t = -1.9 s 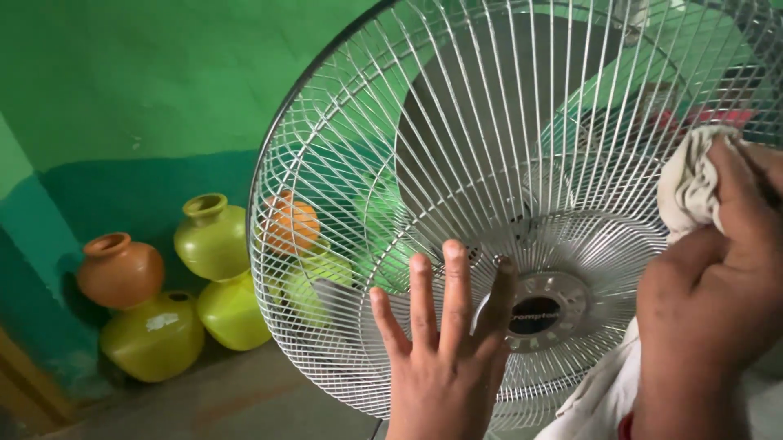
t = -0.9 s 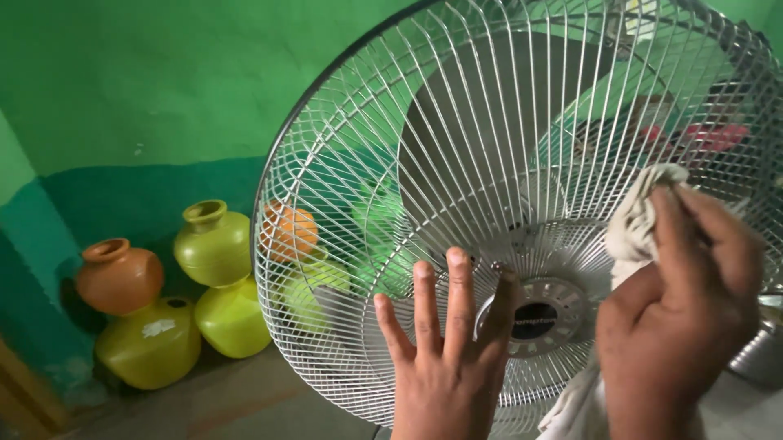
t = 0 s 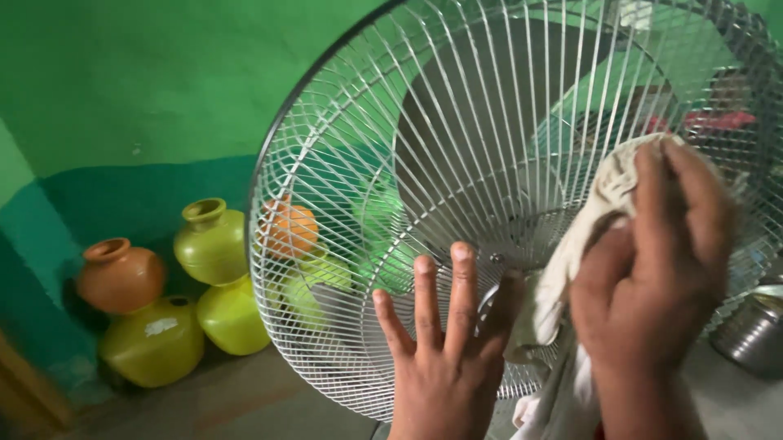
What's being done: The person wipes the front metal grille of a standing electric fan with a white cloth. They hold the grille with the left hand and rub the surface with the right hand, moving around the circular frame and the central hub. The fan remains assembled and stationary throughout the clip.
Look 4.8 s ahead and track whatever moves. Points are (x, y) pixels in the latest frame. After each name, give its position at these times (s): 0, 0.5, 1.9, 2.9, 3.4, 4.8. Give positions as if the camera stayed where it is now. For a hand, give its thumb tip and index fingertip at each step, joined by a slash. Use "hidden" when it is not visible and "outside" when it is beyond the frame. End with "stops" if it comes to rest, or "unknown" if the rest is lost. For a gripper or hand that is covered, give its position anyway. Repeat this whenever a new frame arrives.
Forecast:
white cloth: (581, 251) (583, 320) (676, 310) (617, 381) (620, 387) (559, 407)
right hand: (631, 211)/(650, 153) (626, 281)/(625, 246) (682, 314)/(723, 267) (656, 365)/(684, 322) (652, 394)/(671, 347) (587, 385)/(587, 356)

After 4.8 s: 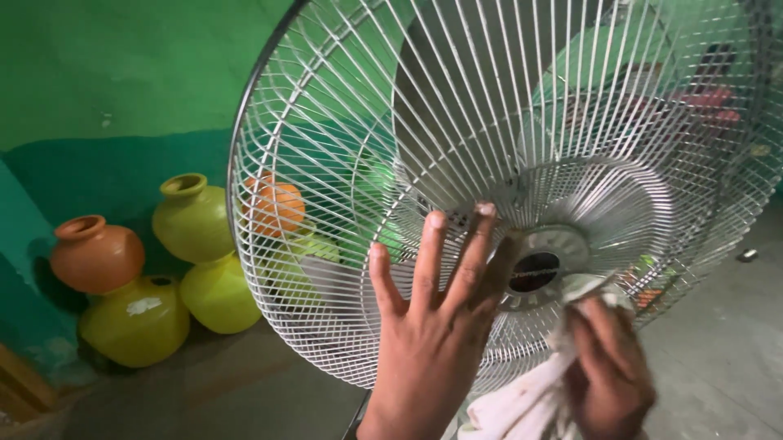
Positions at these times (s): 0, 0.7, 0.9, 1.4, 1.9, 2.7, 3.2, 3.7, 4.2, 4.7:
white cloth: (551, 367) (510, 351) (453, 386) (424, 330) (415, 357) (315, 228) (366, 290) (415, 273) (333, 255) (433, 219)
left hand: (492, 299)/(515, 238) (455, 282)/(487, 221) (438, 254)/(415, 191) (364, 299)/(328, 194) (333, 337)/(315, 202) (297, 363)/(238, 248) (306, 354)/(249, 239) (324, 348)/(265, 238) (329, 343)/(265, 241) (349, 330)/(297, 238)
right hand: (578, 345)/(579, 317) (517, 340)/(521, 323) (464, 399)/(452, 371) (434, 335)/(420, 312) (420, 369)/(408, 345) (329, 284)/(315, 247) (377, 297)/(375, 273) (407, 260)/(409, 238) (345, 276)/(341, 240) (427, 203)/(423, 164)

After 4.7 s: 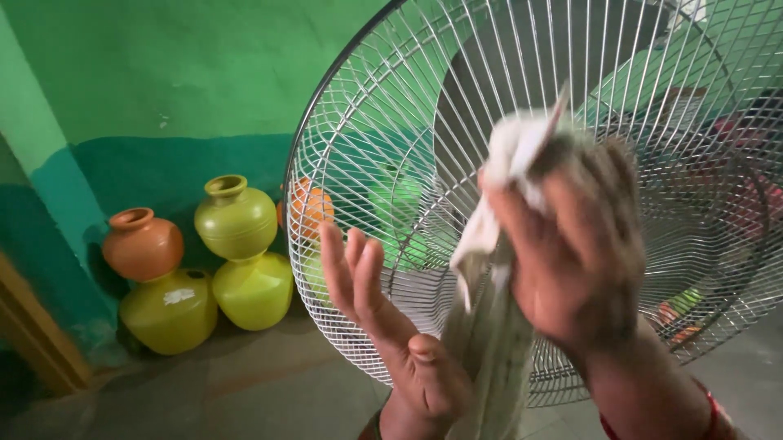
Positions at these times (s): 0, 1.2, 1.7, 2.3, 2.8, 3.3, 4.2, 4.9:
white cloth: (495, 238) (556, 294) (620, 272) (666, 277) (646, 266) (617, 300) (677, 306) (762, 264)
left hand: (415, 341)/(364, 246) (504, 296)/(466, 231) (501, 297)/(462, 231) (506, 301)/(468, 234) (508, 298)/(468, 232) (514, 297)/(471, 229) (515, 294)/(481, 228) (524, 297)/(488, 232)
right hand: (489, 222)/(493, 184) (569, 276)/(577, 237) (631, 122)/(641, 43) (658, 222)/(646, 202) (700, 72)/(653, 31) (602, 221)/(594, 197) (742, 197)/(731, 134) outside

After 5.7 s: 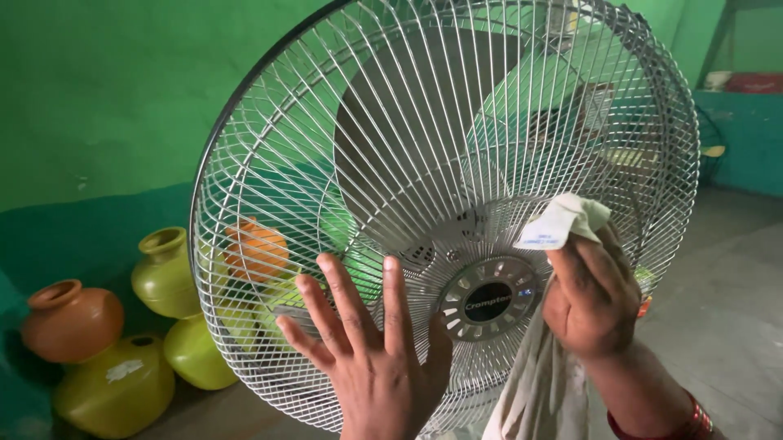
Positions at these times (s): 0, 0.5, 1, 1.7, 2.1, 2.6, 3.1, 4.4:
white cloth: (548, 312) (520, 314) (548, 314) (533, 341) (562, 320) (558, 341) (499, 302) (558, 304)
left hand: (436, 311)/(388, 259) (439, 314)/(431, 264) (441, 322)/(440, 270) (444, 321)/(447, 272) (445, 319)/(445, 274) (446, 323)/(447, 275) (437, 326)/(445, 281) (441, 328)/(447, 283)
right hand: (568, 252)/(558, 221) (508, 257)/(502, 217) (566, 264)/(566, 237) (552, 292)/(541, 266) (622, 265)/(611, 217) (610, 279)/(605, 225) (522, 204)/(505, 153) (603, 232)/(586, 185)

